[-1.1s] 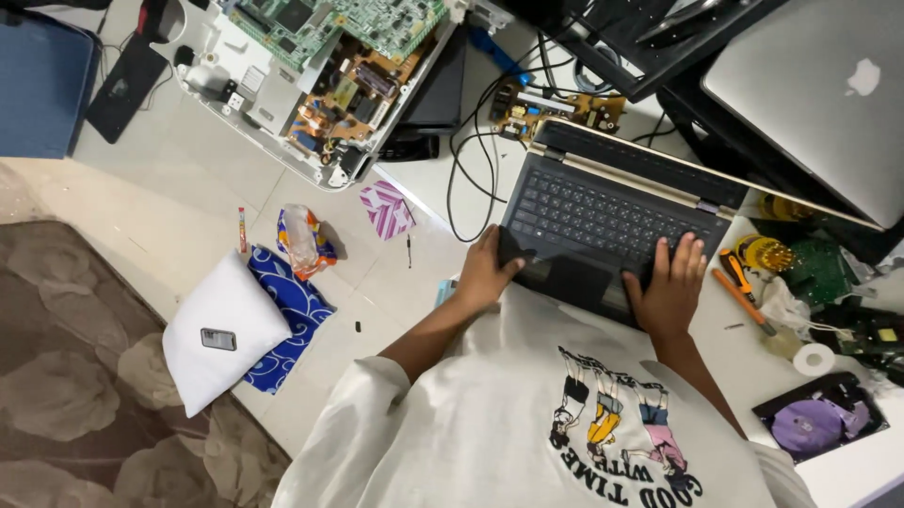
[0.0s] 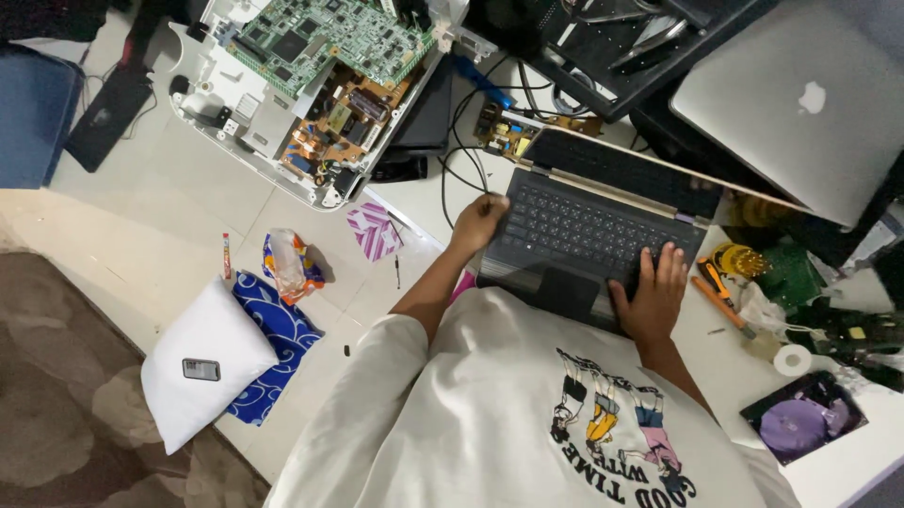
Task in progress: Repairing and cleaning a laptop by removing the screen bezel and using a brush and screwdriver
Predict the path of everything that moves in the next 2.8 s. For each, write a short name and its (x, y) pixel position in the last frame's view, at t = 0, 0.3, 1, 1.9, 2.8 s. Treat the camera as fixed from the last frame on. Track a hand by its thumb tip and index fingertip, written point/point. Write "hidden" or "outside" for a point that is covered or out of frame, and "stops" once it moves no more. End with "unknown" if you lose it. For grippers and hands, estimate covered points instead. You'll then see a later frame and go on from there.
open black and gold laptop: (593, 240) (596, 242) (599, 246) (603, 243) (649, 279)
left hand: (510, 203)/(508, 206) (510, 190)/(503, 203) (516, 172)/(510, 185) (526, 169)/(509, 196) (676, 329)/(663, 314)
right hand: (607, 281)/(645, 247) (610, 281)/(648, 247) (609, 282)/(647, 248) (655, 243)/(674, 228) (630, 256)/(687, 240)

